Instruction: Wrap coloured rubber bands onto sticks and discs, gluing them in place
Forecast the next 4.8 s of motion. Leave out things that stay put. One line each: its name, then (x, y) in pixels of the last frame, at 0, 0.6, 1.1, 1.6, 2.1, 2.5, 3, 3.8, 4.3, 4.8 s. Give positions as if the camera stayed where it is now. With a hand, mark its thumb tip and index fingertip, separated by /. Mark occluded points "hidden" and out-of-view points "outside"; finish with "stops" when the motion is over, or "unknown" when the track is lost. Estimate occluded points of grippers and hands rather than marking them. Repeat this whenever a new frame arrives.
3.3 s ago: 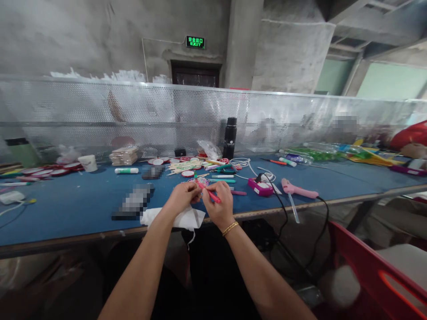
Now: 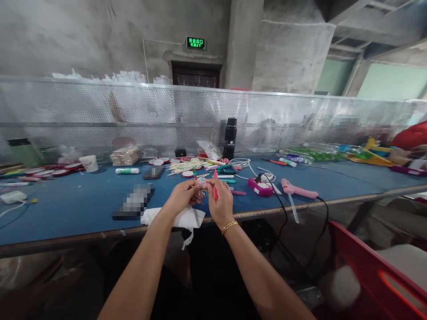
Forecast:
left hand: (205, 185)/(201, 191) (204, 186)/(203, 192) (205, 188)/(203, 195) (198, 182)/(197, 192) (203, 185)/(201, 195) (203, 186)/(201, 196) (206, 189)/(203, 199) stops
right hand: (209, 185)/(205, 184) (202, 192)/(202, 185) (205, 189)/(208, 184) (204, 187)/(206, 185) (211, 186)/(208, 181) (210, 187)/(208, 185) (212, 189)/(211, 190) stops

